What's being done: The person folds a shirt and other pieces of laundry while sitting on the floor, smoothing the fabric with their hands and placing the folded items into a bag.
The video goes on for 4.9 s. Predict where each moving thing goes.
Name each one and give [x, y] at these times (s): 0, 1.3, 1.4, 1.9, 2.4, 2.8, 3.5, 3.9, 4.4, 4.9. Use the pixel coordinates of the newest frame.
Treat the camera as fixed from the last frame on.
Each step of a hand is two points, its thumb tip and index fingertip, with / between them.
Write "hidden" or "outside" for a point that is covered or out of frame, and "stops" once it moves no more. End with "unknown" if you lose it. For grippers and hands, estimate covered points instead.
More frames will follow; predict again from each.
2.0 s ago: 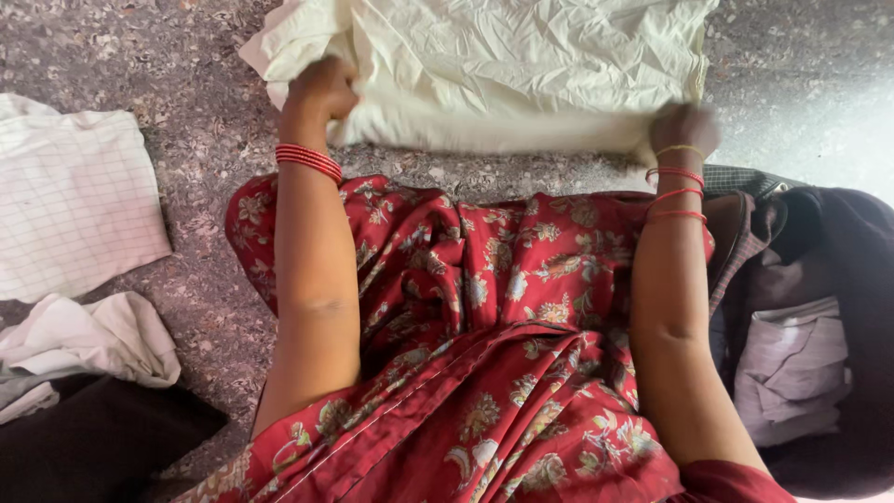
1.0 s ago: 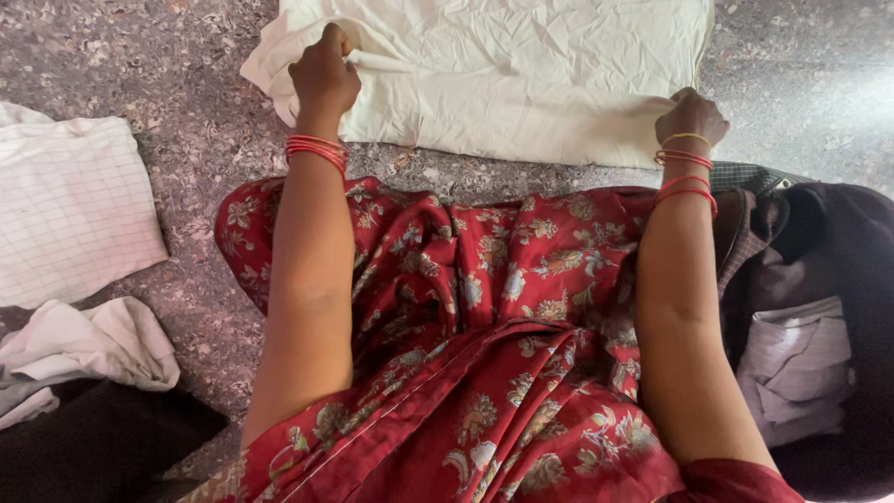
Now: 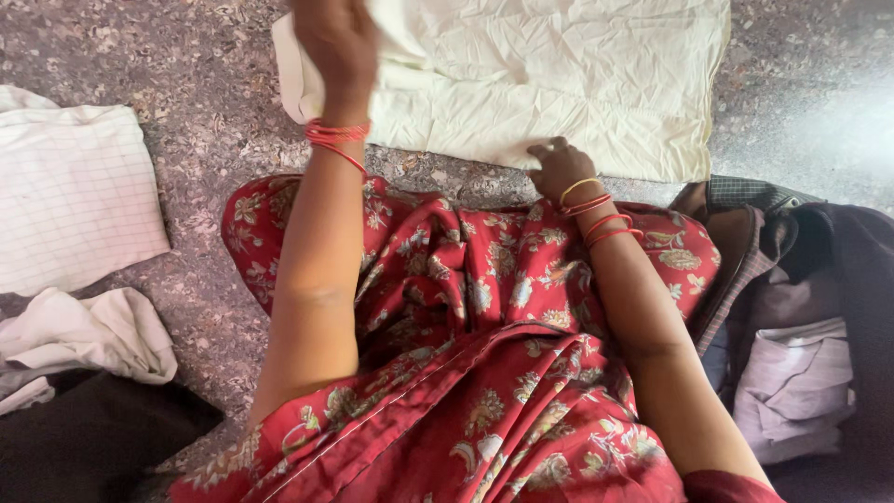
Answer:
cream collared shirt: [520, 67] [503, 81] [502, 81] [503, 88] [507, 87] [503, 86] [501, 91] [496, 89] [498, 87] [491, 83]
left hand: outside [347, 73]/[345, 66] [345, 68]/[337, 58] [330, 61]/[329, 63] [367, 84]/[360, 69] [406, 141]/[386, 121] [419, 134]/[391, 130] [420, 138]/[391, 127] [421, 139]/[396, 125] [426, 143]/[405, 134]
right hand: [535, 175]/[535, 150] [706, 90]/[717, 77] [749, 98]/[746, 78] [757, 118]/[754, 114] [676, 135]/[686, 135] [679, 136]/[685, 124] [645, 156]/[659, 142] [675, 151]/[687, 131] [561, 165]/[591, 130] [568, 188]/[584, 154]

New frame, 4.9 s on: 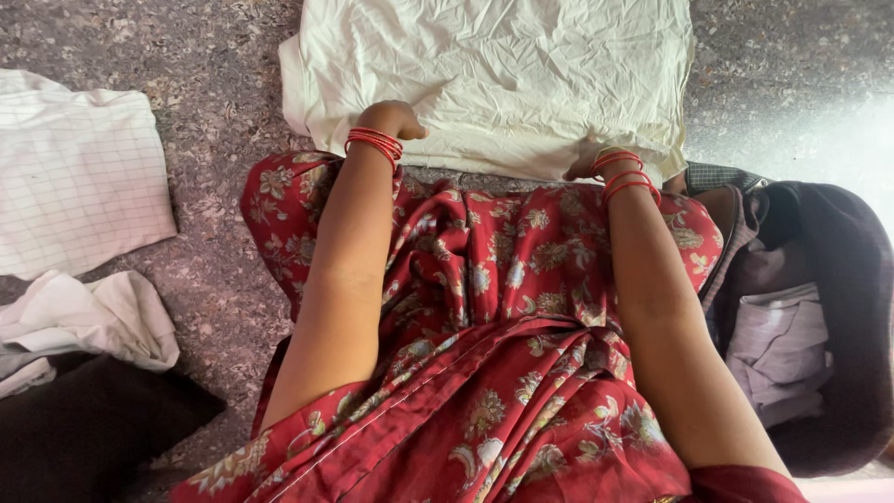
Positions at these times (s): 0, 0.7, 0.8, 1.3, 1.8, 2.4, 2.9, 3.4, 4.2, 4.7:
cream collared shirt: [492, 73] [484, 53] [484, 53] [484, 53] [473, 63] [479, 117] [478, 114] [470, 118] [458, 107] [472, 114]
left hand: [426, 135]/[405, 125] [356, 40]/[311, 1] [342, 27]/outside outside outside [297, 80]/[282, 79] [342, 55]/[327, 44] [393, 127]/[403, 121] outside [277, 39]/[285, 46]
right hand: [569, 180]/[585, 145] [572, 145]/[608, 97] [580, 144]/[604, 103] outside outside [615, 150]/[613, 133] [563, 129]/[563, 114] outside [660, 42]/[633, 8] [450, 253]/[435, 245]

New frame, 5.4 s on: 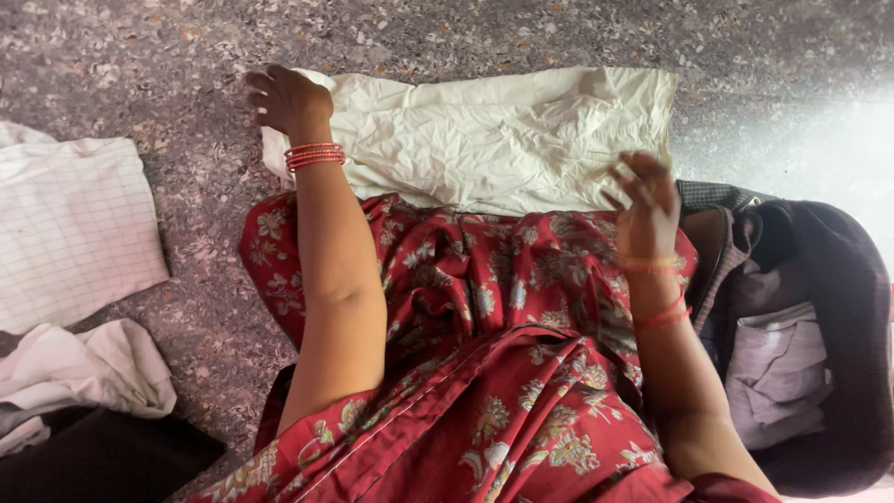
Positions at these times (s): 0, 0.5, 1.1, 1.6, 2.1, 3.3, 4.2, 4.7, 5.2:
cream collared shirt: [478, 142] [467, 142] [479, 142] [477, 141] [470, 136] [473, 133] [470, 104] [470, 109] [490, 94]
left hand: [302, 86]/[264, 68] [333, 117]/[331, 120] [296, 80]/[279, 66] [409, 119]/[364, 105] [415, 130]/[366, 105] [402, 116]/[360, 77] [330, 68]/[305, 80] outside/[265, 3] [260, 21]/[258, 25]
right hand: [629, 183]/[639, 161] [601, 108]/[601, 105] [709, 115]/[756, 81] [621, 152]/[632, 168] [665, 128]/[666, 131] [608, 186]/[624, 176] [507, 132]/[540, 88] [516, 132]/[539, 102] [526, 121]/[558, 83]

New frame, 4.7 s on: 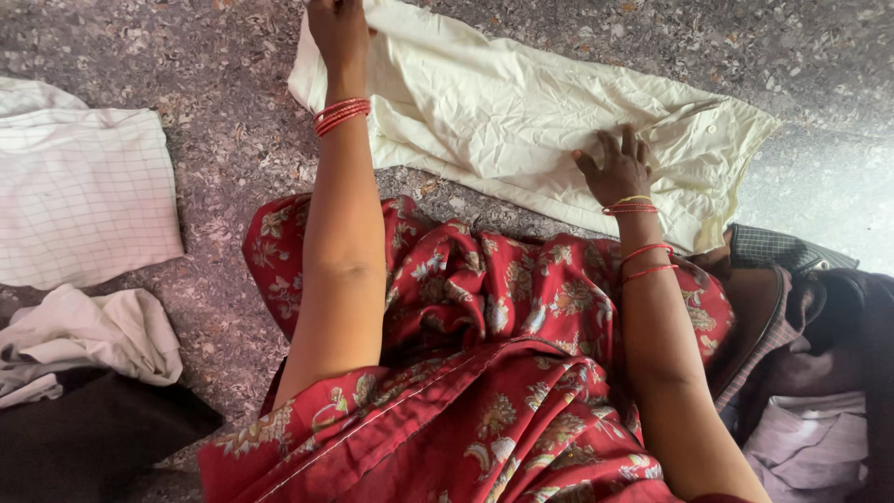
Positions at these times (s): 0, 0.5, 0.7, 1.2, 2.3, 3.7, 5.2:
cream collared shirt: [528, 129] [549, 117] [562, 118] [535, 120] [558, 141] [480, 115] [510, 83]
left hand: outside/[349, 6] [341, 22]/[337, 26] [405, 116]/[387, 108] [355, 95]/[348, 95] [537, 156]/[525, 124] [481, 163]/[475, 99] [478, 105]/[467, 95]
right hand: [573, 158]/[600, 130] [584, 148]/[621, 114] [602, 147]/[635, 118] [569, 176]/[579, 152] [741, 150]/[766, 146] [654, 146]/[778, 124] [621, 205]/[644, 179]

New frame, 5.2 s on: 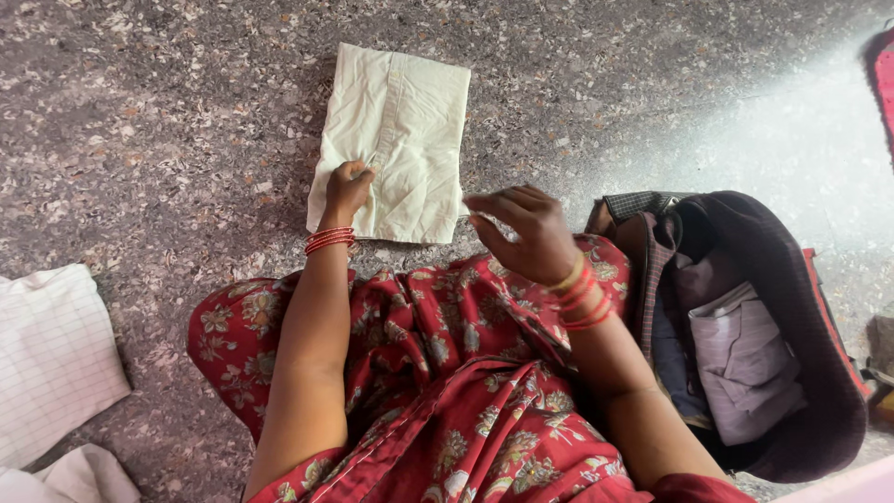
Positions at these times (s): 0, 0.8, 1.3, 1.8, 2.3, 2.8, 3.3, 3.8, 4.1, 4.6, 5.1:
cream collared shirt: [394, 142] [398, 142] [395, 144] [397, 143] [413, 146] [412, 150] [413, 149] [418, 141] [419, 147] [419, 154] [418, 154]
left hand: [372, 170]/[362, 164] [379, 174]/[369, 169] [339, 159]/[335, 153] [335, 173]/[324, 159] [375, 202]/[356, 161] [366, 231]/[362, 225] [403, 223]/[398, 221] [369, 180]/[370, 178] [419, 234]/[404, 199] [421, 225]/[401, 174] [405, 189]/[401, 202]
right hand: [481, 221]/[480, 196] [412, 249]/[419, 231] [518, 169]/[546, 115] [532, 143]/[497, 105] [440, 243]/[433, 203] [442, 240]/[431, 203] [427, 233]/[433, 212] [464, 177]/[466, 166] [431, 236]/[425, 212] [482, 185]/[483, 184] [482, 181]/[482, 183]

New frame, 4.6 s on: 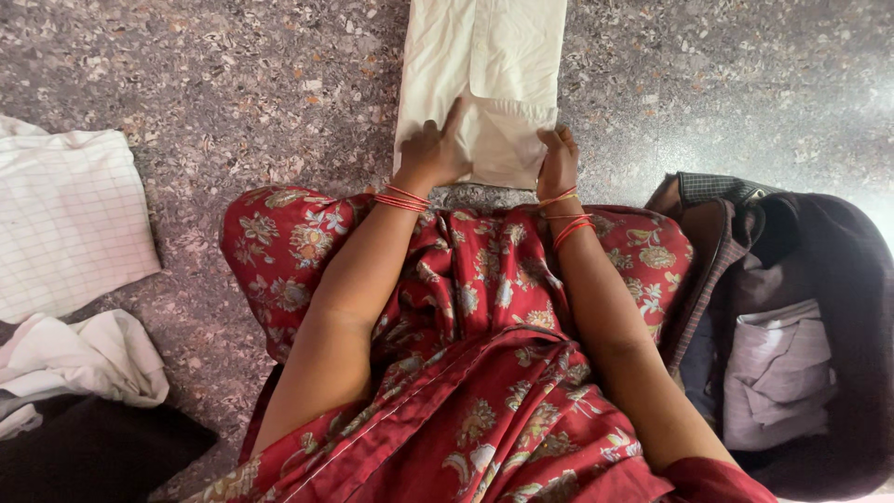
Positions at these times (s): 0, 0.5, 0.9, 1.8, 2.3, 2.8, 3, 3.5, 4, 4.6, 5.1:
cream collared shirt: [481, 81] [480, 80] [480, 78] [526, 94] [496, 85] [539, 84] [517, 108] [506, 103] [503, 96] [477, 109] [499, 118]
left hand: [465, 165]/[456, 101] [457, 119]/[449, 134] [442, 122]/[438, 128] [476, 138]/[470, 140] [424, 106]/[368, 87] [431, 110]/[432, 102] [456, 96]/[472, 90] [439, 84]/[442, 95] [434, 112]/[414, 113] [384, 63]/[376, 56] [373, 65]/[362, 52]
right hand: [540, 133]/[543, 132] [542, 129]/[542, 131] [497, 161]/[497, 154] [503, 146]/[526, 109] [529, 139]/[505, 105] [510, 175]/[503, 137] [522, 195]/[504, 166] [592, 73]/[608, 37] [477, 177]/[496, 109] [497, 122]/[507, 94] [513, 178]/[519, 172]

